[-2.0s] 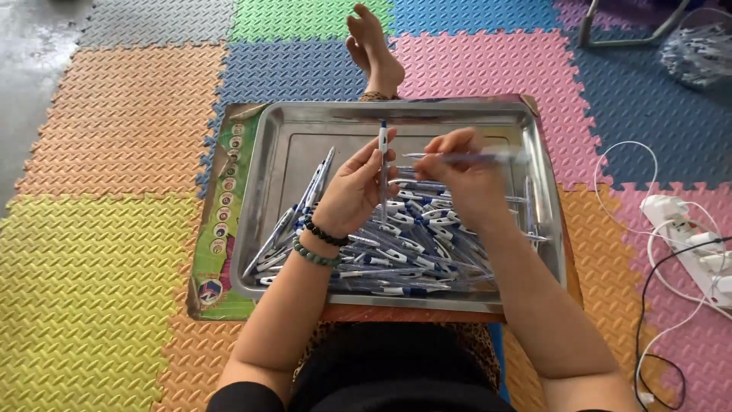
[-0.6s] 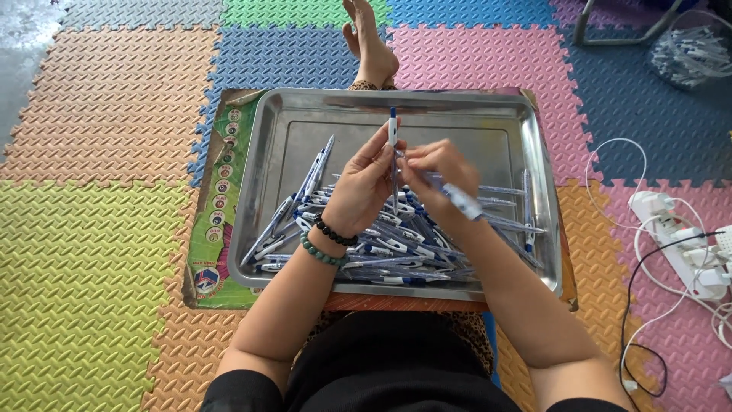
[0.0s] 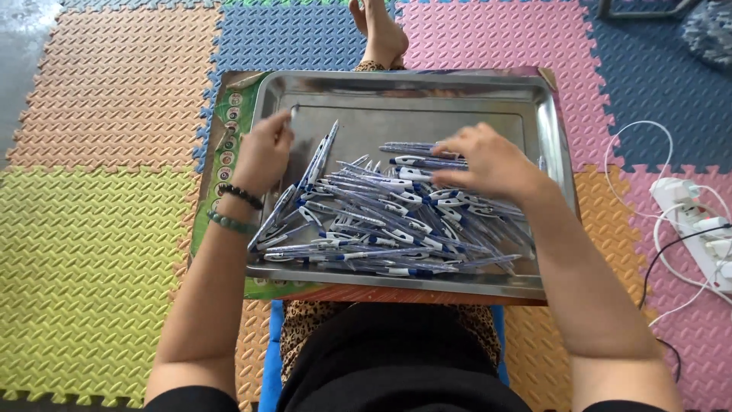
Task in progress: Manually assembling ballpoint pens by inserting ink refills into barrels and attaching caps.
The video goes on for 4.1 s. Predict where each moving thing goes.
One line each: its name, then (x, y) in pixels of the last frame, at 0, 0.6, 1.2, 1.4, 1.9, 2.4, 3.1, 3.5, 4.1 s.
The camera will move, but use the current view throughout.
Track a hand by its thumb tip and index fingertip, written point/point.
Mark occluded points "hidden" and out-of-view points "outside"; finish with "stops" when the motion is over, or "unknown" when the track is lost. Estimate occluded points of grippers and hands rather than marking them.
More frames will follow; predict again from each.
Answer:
clear pen with white clip: (286, 120) (363, 128) (396, 154) (395, 160) (390, 156) (385, 158) (375, 160) (373, 157) (392, 120)
blue pen plunger: (392, 105) (380, 115) (418, 121) (413, 124) (409, 122) (403, 126) (410, 103) stops
left hand: (292, 133)/(293, 116) (364, 142)/(370, 121) (395, 149)/(405, 134) (395, 151)/(402, 134) (389, 146)/(396, 138) (388, 144)/(395, 137) (380, 138)/(389, 127) (381, 142)/(392, 129) (388, 129)/(404, 108)
right hand: (430, 178)/(439, 155) (409, 144)/(407, 136) (427, 101)/(414, 110) (422, 104)/(420, 118) (419, 110)/(410, 108) (405, 118)/(401, 110) (431, 107)/(425, 98) (406, 129)/(402, 134) (432, 105)/(421, 107)

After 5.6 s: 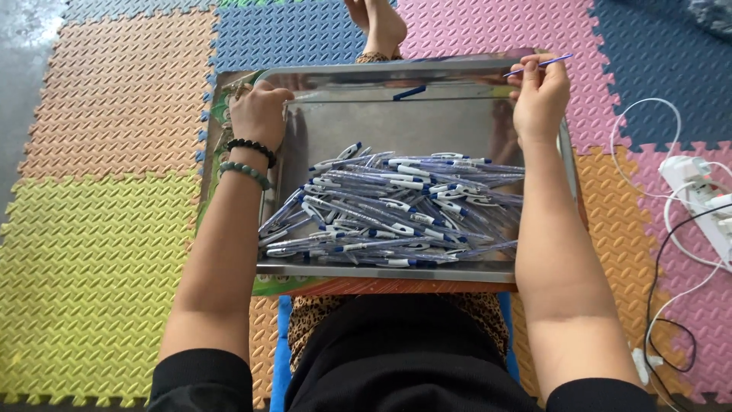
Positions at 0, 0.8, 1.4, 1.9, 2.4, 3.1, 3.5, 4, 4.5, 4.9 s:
clear pen with white clip: (292, 100) (307, 101) (294, 105) stops
blue ink refill: (539, 65) (466, 100) (395, 95) (408, 99) (408, 98) (445, 110) (427, 143) (422, 155) (445, 136) (449, 119)
clear pen with white clip: hidden hidden hidden (331, 166) (313, 129) (376, 165) (375, 164) (372, 164) (376, 167) (385, 185)
blue pen plunger: hidden hidden hidden hidden hidden (359, 118) (359, 116) (346, 117) (358, 121) (390, 116)
left hand: (282, 104)/(292, 99) (289, 109)/(302, 91) (314, 155)/(318, 150) (315, 176)/(314, 167) (306, 138)/(305, 121) (375, 146)/(380, 119) (370, 150)/(378, 123) (370, 150)/(375, 121) (374, 150)/(381, 127) (389, 167)/(400, 147)
right hand: (531, 60)/(525, 60) (470, 115)/(461, 100) (400, 118)/(396, 111) (416, 170)/(415, 169) (441, 91)/(430, 87) (404, 127)/(409, 120) (381, 152)/(394, 146) (381, 158)/(392, 152) (401, 126)/(406, 116) (402, 126)/(405, 139)

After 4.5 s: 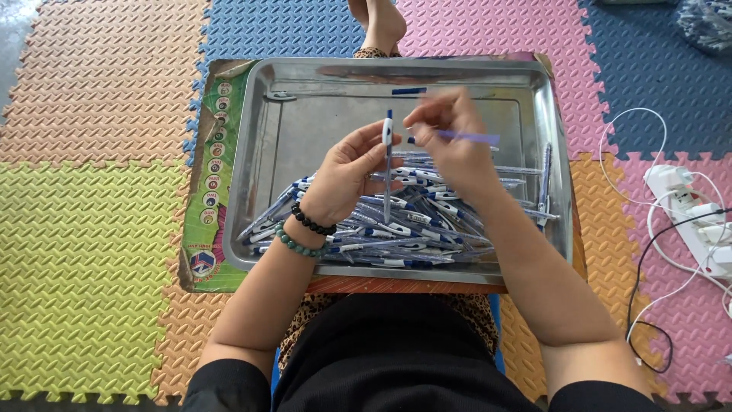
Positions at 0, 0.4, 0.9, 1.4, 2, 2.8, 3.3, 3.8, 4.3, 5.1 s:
blue ink refill: (457, 135) (458, 119) (490, 94) (428, 128) (440, 113) (546, 55) (490, 98) (449, 130) (407, 138) (408, 131)
clear pen with white clip: (388, 162) (396, 181) (394, 195) (382, 146) (377, 157) (280, 96) (310, 104) stops
blue pen plunger: (389, 114) (415, 111) (437, 109) (342, 124) (342, 124) (342, 124) (342, 124) (396, 123) (388, 124) (388, 124)
blue ink refill: hidden hidden hidden hidden (421, 116) (546, 60) (410, 78) (404, 97) stops
clear pen with white clip: hidden hidden hidden hidden hidden hidden hidden hidden (392, 151) (371, 161)
left hand: (381, 145)/(388, 123) (396, 164)/(406, 143) (399, 167)/(408, 139) (376, 129)/(390, 127) (372, 132)/(387, 126) (274, 101)/(264, 90) (307, 116)/(300, 115) (384, 120)/(392, 111) (391, 142)/(380, 122) (342, 108)/(348, 104)
right hand: (412, 123)/(417, 113) (409, 123)/(411, 136) (448, 83)/(450, 81) (400, 121)/(386, 129) (422, 106)/(406, 108) (537, 54)/(527, 52) (418, 79)/(405, 66) (453, 156)/(454, 148) (408, 154)/(407, 153) (403, 141)/(403, 170)

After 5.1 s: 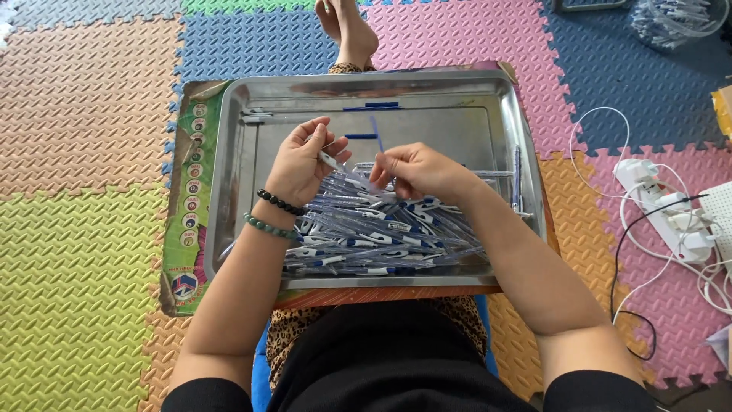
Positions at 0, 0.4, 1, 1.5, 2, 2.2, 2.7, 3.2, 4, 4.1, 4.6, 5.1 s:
blue ink refill: (380, 143) (355, 168) (428, 120) (425, 154) (422, 166) (421, 167) (435, 157) (423, 154) (388, 133) (410, 154) (420, 166) (434, 150)
clear pen with white clip: (349, 174) (349, 164) (371, 160) (373, 169) (372, 173) (373, 174) (375, 175) (382, 189) (373, 187) (374, 187) (363, 192) (317, 139)
blue pen plunger: hidden hidden (362, 117) (349, 123) (345, 130) (347, 130) (346, 131) (348, 119) (351, 107) (350, 111) (331, 117) (331, 117)
blue ink refill: hidden hidden hidden hidden hidden hidden hidden hidden hidden hidden (396, 133) (415, 116)
left hand: (317, 124)/(323, 120) (321, 120)/(329, 114) (378, 160)/(371, 130) (382, 170)/(376, 139) (382, 176)/(376, 145) (382, 178)/(375, 146) (385, 179)/(378, 146) (391, 195)/(392, 161) (382, 182)/(369, 137) (385, 182)/(376, 138) (371, 166)/(378, 156) (328, 129)/(339, 123)
right hand: (376, 153)/(378, 180) (361, 185)/(356, 201) (396, 135)/(397, 123) (385, 155)/(394, 150) (377, 172)/(390, 167) (378, 174)/(389, 168) (390, 150)/(407, 164) (392, 128)/(399, 144) (374, 128)/(385, 145) (383, 123)/(385, 139) (401, 119)/(394, 137) (421, 103)/(413, 116)

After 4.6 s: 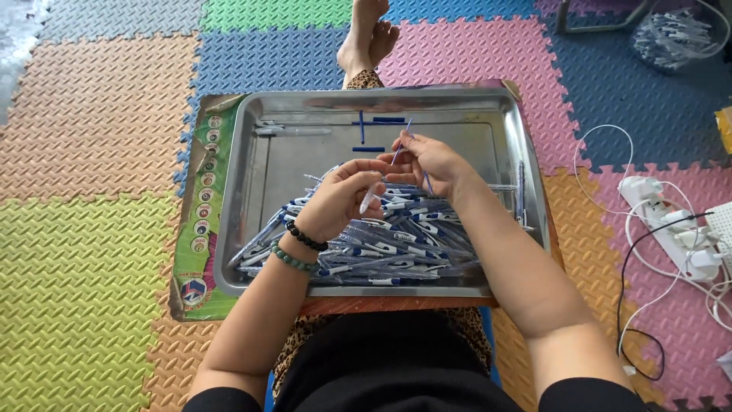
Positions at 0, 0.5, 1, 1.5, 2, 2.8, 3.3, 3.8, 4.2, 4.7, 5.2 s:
blue ink refill: (424, 174) (439, 159) (481, 78) (460, 98) (436, 122) (411, 147) (417, 149) (403, 176) (436, 132) (467, 119) (427, 116)
clear pen with white clip: (369, 198) (333, 147) (290, 142) stops
blue ink refill: (401, 142) (420, 125) (397, 133) (375, 140) (374, 159) stops
clear pen with white clip: hidden hidden hidden hidden hidden (366, 166) (370, 168) (366, 169) (382, 187) (386, 202) (381, 194)
blue pen plunger: hidden hidden hidden hidden hidden (364, 126) (367, 128) (365, 126) (392, 125) (418, 124) (388, 118)
blue ink refill: hidden hidden hidden hidden hidden hidden hidden hidden hidden (405, 148) (382, 144)
left hand: (376, 173)/(383, 164) (336, 137)/(347, 132) (275, 142)/(267, 138) (324, 168)/(329, 164) (351, 185)/(363, 183) (371, 186)/(379, 156) (372, 189)/(377, 157) (372, 187)/(375, 156) (380, 201)/(395, 174) (372, 209)/(387, 178) (360, 199)/(372, 162)
right hand: (406, 128)/(400, 145) (425, 113)/(418, 126) (473, 90)/(473, 102) (389, 149)/(396, 149) (423, 97)/(405, 107) (377, 167)/(381, 165) (376, 161)/(383, 156) (373, 172)/(370, 170) (391, 136)/(396, 148) (430, 98)/(422, 107) (415, 102)/(407, 121)

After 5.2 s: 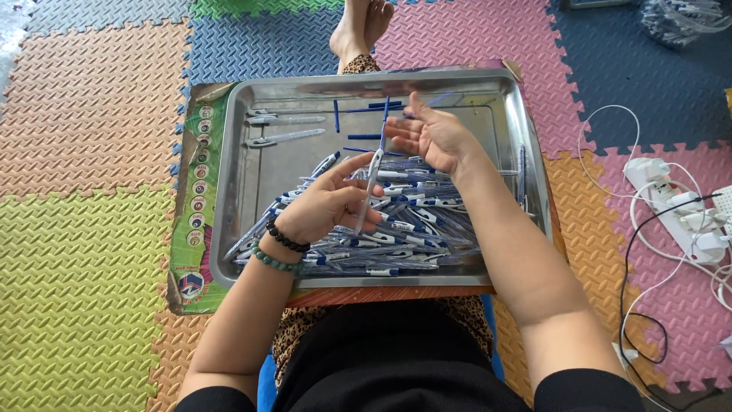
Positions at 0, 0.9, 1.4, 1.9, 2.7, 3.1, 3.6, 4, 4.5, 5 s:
blue ink refill: (429, 105) (397, 141) (410, 124) (435, 120) (474, 115) (467, 113) (463, 109) (453, 108) (441, 107) (432, 110)
blue ink refill: (366, 151) (366, 151) (366, 151) (366, 151) (366, 151) (383, 153) (391, 120) (382, 121) stops
clear pen with white clip: (369, 190) (392, 150) (303, 145) (279, 143) stops
blue pen plunger: (387, 109) (347, 114) stops
blue ink refill: (382, 135) (395, 135) hidden hidden (469, 108) (449, 123) (424, 140) (405, 153) hidden hidden
clear pen with white clip: hidden hidden (321, 171) (324, 167) (318, 136) (355, 149) (357, 128) (343, 138) (353, 168) (370, 168)
left hand: (360, 192)/(372, 154) (355, 144)/(373, 141) (296, 138)/(294, 141) (322, 157)/(318, 156) (327, 143)/(323, 131) (362, 157)/(361, 146) (368, 133)/(368, 121) (344, 149)/(350, 128) (353, 155)/(359, 131) (367, 170)/(374, 141)
right hand: (416, 91)/(408, 112) (396, 122)/(392, 132) (418, 145)/(419, 149) (447, 124)/(447, 105) (386, 153)/(386, 149) (479, 121)/(489, 116) (477, 109)/(485, 108) (418, 155)/(423, 152) (461, 114)/(468, 112) (404, 118)/(416, 113)

